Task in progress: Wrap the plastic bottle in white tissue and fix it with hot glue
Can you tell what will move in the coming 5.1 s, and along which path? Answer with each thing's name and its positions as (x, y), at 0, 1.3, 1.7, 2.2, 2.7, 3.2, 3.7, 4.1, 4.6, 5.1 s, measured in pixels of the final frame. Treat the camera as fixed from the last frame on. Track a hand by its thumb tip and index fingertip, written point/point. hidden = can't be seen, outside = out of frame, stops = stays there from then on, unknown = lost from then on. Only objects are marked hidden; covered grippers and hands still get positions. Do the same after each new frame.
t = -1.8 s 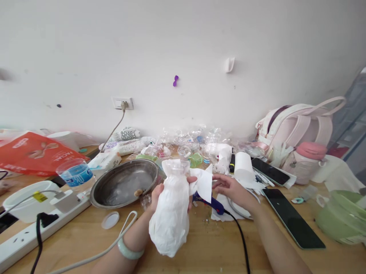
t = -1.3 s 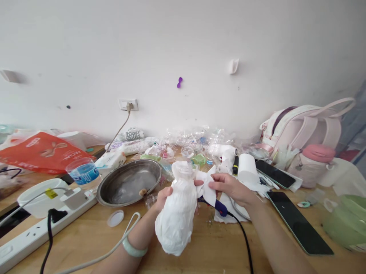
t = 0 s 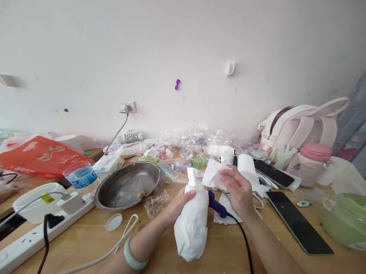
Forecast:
tissue-wrapped plastic bottle: (193, 217) (193, 221) (193, 221) (193, 223) (194, 223) (195, 225) (195, 227) (196, 228) (195, 228) (194, 230)
small white tissue piece: (216, 174) (216, 187) (210, 190) (209, 189) (210, 189) (211, 191) (212, 192) (214, 192) (213, 192) (209, 194)
left hand: (197, 191)/(204, 188) (202, 191)/(207, 192) (202, 191)/(205, 198) (203, 191)/(207, 197) (202, 190)/(208, 198) (205, 194)/(208, 189) (206, 196)/(209, 191) (208, 196)/(209, 189) (207, 195)/(208, 192) (206, 197)/(209, 194)
right hand: (222, 177)/(219, 173) (219, 179)/(213, 174) (217, 184)/(208, 183) (213, 185)/(208, 182) (211, 187)/(206, 184) (211, 188)/(206, 186) (211, 190)/(208, 187) (213, 188)/(211, 186) (211, 188)/(209, 186) (212, 189)/(209, 189)

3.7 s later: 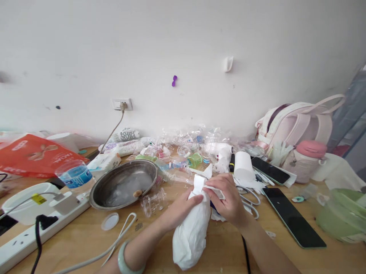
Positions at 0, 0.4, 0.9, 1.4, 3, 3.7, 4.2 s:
small white tissue piece: (209, 190) (211, 190) (210, 190) (206, 192) (205, 189) (202, 184) (197, 181)
right hand: (208, 187)/(205, 185) (210, 186)/(207, 184) (208, 186)/(206, 184) (209, 187)/(205, 187) (209, 181)/(207, 191) (208, 178)/(206, 182) (207, 180)/(211, 180)

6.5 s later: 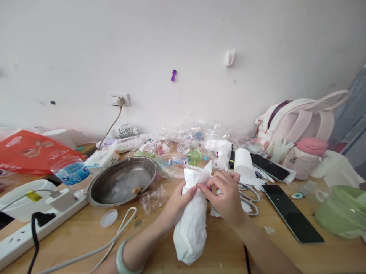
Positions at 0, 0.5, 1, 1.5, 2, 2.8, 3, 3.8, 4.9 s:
tissue-wrapped plastic bottle: (192, 218) (192, 216) (191, 216) (191, 213) (189, 219) (184, 215) (186, 216) (189, 219) (190, 217)
small white tissue piece: (197, 178) (197, 178) (197, 177) (196, 177) (195, 175) (188, 169) (192, 171) (196, 174) (197, 175)
left hand: (198, 185)/(199, 181) (199, 185)/(199, 181) (199, 185)/(198, 181) (199, 188)/(195, 181) (194, 181)/(201, 183) (183, 175)/(200, 189) (187, 177)/(199, 186) (192, 179)/(201, 180) (196, 183)/(195, 180)
right hand: (199, 182)/(211, 193) (199, 182)/(211, 194) (201, 180)/(211, 192) (199, 181)/(210, 193) (201, 179)/(213, 189) (219, 171)/(215, 180) (212, 174)/(208, 175) (203, 178)/(211, 186) (202, 180)/(210, 188)

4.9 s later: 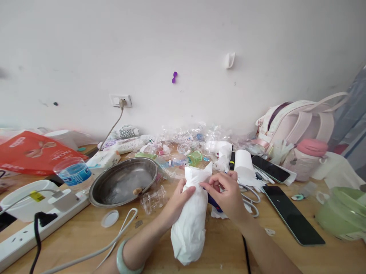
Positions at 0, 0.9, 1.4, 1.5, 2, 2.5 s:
tissue-wrapped plastic bottle: (190, 218) (176, 211) (168, 218) (169, 218) (180, 209) (182, 221)
white tissue sheet: (208, 170) (208, 170) (208, 170) (208, 170) (219, 166) (217, 191)
left hand: (196, 184)/(195, 181) (162, 192)/(184, 185) (166, 183)/(181, 185) (167, 182)/(183, 185) (173, 174)/(191, 179) (181, 184)/(195, 189)
right hand: (202, 181)/(210, 189) (217, 190)/(217, 191) (216, 183)/(214, 175) (215, 180)/(213, 178) (224, 166)/(225, 167) (223, 168)/(226, 170)

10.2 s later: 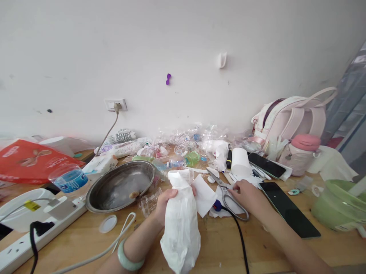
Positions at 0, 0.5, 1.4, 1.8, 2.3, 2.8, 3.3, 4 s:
tissue-wrapped plastic bottle: (181, 223) (181, 228) (189, 225) (191, 223) (191, 223) (189, 223) (187, 227) (187, 228)
white tissue sheet: (204, 195) (213, 198) (206, 188) (206, 194) (203, 193) (205, 183) (198, 187) (196, 193)
large silver scissors: (226, 191) (234, 194) stops
left hand: (175, 192)/(192, 196) (180, 206)/(197, 207) (188, 200)/(199, 190) (194, 197)/(202, 191) (196, 193)/(201, 187) (195, 193)/(200, 185) (194, 195)/(202, 191) (198, 198)/(205, 191)
right hand: (227, 188)/(233, 194) (214, 191)/(215, 192) (210, 193)/(211, 186) (212, 195)/(212, 189) (208, 197)/(205, 190) (203, 203)/(198, 190) (203, 195)/(196, 184) (203, 192)/(193, 186)

